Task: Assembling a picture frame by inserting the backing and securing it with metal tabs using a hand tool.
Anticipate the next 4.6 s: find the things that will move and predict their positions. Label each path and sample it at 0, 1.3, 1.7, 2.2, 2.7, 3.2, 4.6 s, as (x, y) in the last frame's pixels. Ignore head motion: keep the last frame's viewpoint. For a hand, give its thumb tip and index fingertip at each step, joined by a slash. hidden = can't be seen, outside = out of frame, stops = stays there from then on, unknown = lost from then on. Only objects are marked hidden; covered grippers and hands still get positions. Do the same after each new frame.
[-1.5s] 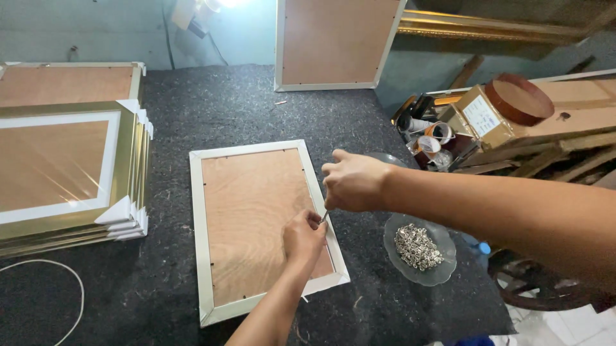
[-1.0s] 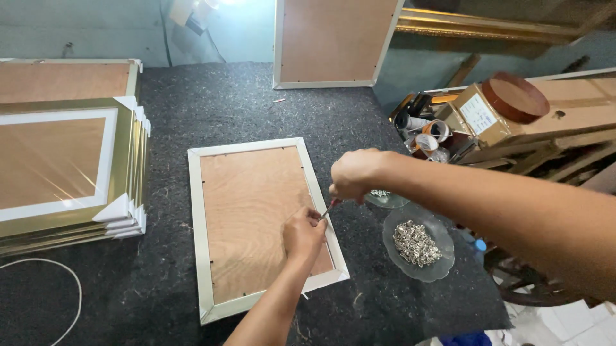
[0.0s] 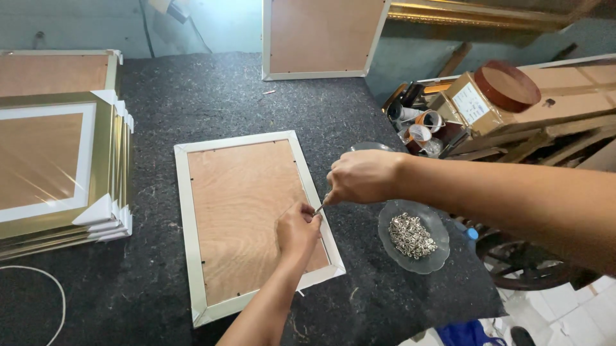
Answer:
screwdriver with red collar: (325, 202) (333, 197) (329, 198) (329, 199) (325, 198) (324, 198) (345, 239)
left hand: (320, 220)/(315, 214) (320, 218)/(314, 210) (319, 218)/(314, 213) (320, 218)/(314, 213) (319, 218)/(314, 213) (319, 220)/(314, 217) (256, 254)/(249, 238)
right hand: (335, 191)/(339, 201) (341, 193)/(340, 178) (335, 190)/(333, 197) (347, 187)/(342, 196) (321, 190)/(331, 195) (322, 190)/(322, 195) (353, 261)/(359, 266)

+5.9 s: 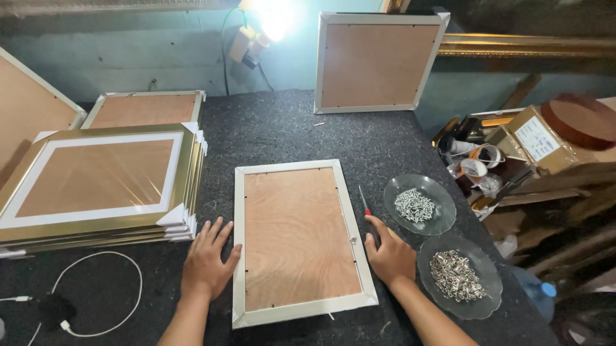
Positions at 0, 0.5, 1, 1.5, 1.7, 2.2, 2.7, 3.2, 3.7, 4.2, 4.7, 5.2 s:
screwdriver with red collar: (368, 212) (372, 214) (374, 212) (376, 210) (371, 211) (374, 210) (370, 201) (370, 198) (367, 193) (380, 209) (408, 248) (355, 266)
left hand: (238, 246)/(232, 224) (235, 247)/(228, 225) (341, 262)/(336, 234) (365, 249)/(359, 243) (407, 248)/(406, 242) (443, 265)/(443, 261) (430, 195)/(440, 194) (412, 202)/(413, 207) (428, 187)/(422, 194) (333, 262)/(333, 267) (255, 267)/(257, 268) (313, 274)/(315, 280)
right hand: (370, 238)/(368, 217) (373, 240)/(371, 218) (373, 237)/(372, 216) (375, 235)/(374, 214) (386, 233)/(384, 217) (371, 232)/(369, 212) (371, 234)/(377, 235) (371, 237)/(376, 238) (371, 238)/(377, 238) (379, 230)/(391, 208) (389, 265)/(394, 259) (336, 274)/(329, 267)

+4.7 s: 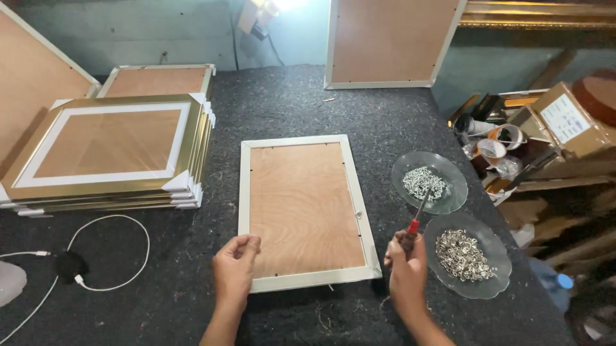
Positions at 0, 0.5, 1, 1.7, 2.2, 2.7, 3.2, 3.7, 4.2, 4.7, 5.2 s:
screwdriver with red collar: (413, 227) (355, 241) (352, 226) (353, 221) (350, 221) (349, 222) (352, 221) (350, 220) (351, 226) (338, 242) (273, 259)
small metal hanger with screw: hidden hidden (316, 247) (326, 240) (322, 238) (322, 239) (321, 235) (320, 236) (315, 236) (237, 226) (247, 229)
left hand: (257, 239)/(259, 240) (312, 246)/(314, 252) (306, 247)/(312, 239) (305, 234)/(310, 235) (320, 243)/(318, 240) (317, 244)/(318, 240) (318, 237)/(318, 238) (319, 239)/(317, 241) (313, 240)/(314, 239) (235, 232)/(234, 230) (245, 232)/(246, 231)
right hand: (392, 243)/(397, 237) (335, 248)/(329, 241) (332, 245)/(332, 241) (332, 243)/(329, 235) (327, 243)/(328, 238) (326, 242)/(327, 237) (327, 238)/(331, 236) (326, 238)/(327, 236) (345, 232)/(333, 234) (334, 245)/(323, 251) (273, 269)/(265, 275)

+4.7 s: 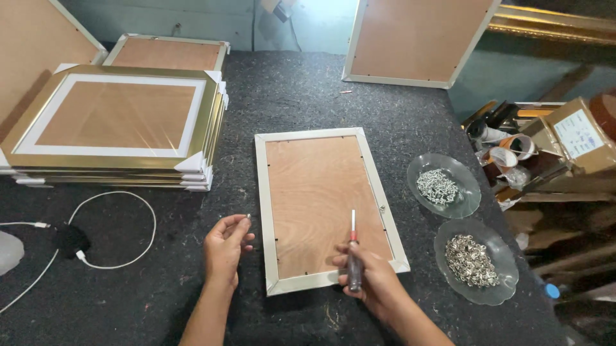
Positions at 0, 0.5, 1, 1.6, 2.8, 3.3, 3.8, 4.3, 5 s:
screwdriver with red collar: (353, 240) (287, 252) (290, 247) (288, 237) (263, 204) stops
small metal hanger with screw: (248, 216) (258, 220) (261, 222) (260, 220) (264, 223) stops
left hand: (247, 221)/(245, 220) (256, 222)/(256, 221) (260, 223)/(260, 222) (260, 223)/(261, 222) (262, 225)/(261, 221) (265, 229)/(257, 221) (266, 233)/(261, 230) (260, 233)/(249, 222) (272, 248)/(267, 228)
right hand: (349, 243)/(337, 248) (288, 263)/(277, 268) (298, 263)/(290, 243) (303, 259)/(297, 230) (249, 186)/(268, 177) (261, 206)/(257, 202) (264, 193)/(257, 196) (273, 181)/(254, 181) (264, 182)/(258, 204)

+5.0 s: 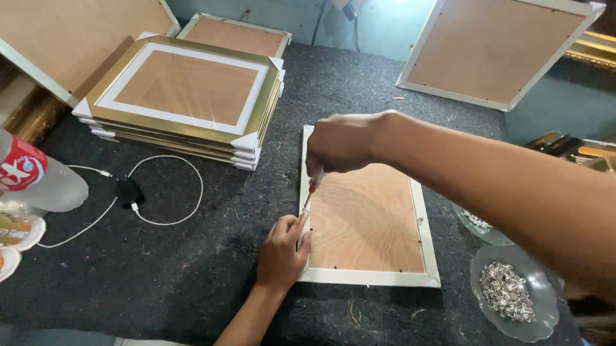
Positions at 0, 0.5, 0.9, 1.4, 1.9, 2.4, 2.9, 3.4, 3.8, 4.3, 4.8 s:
screwdriver with red collar: (312, 189) (312, 189) (313, 189) (311, 190) (311, 189) (310, 192) (307, 193) (310, 197) (317, 194) (308, 199) (305, 201)
right hand: (320, 168)/(309, 188) (327, 162)/(310, 182) (298, 170)/(333, 163) (296, 167)/(328, 182) (313, 162)/(335, 179) (299, 167)/(322, 179) (304, 190)/(311, 190) (311, 198)/(313, 202) (311, 189)/(346, 181) (306, 192)/(314, 187) (297, 190)/(305, 193)

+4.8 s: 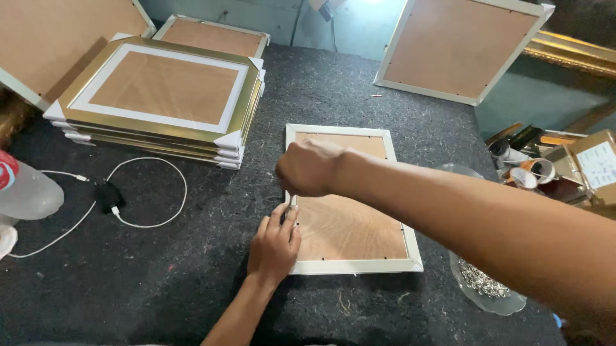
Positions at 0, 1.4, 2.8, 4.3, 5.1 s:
right hand: (282, 184)/(291, 186) (278, 180)/(289, 180) (292, 180)/(308, 178) (292, 183)/(306, 187) (292, 185)/(304, 180)

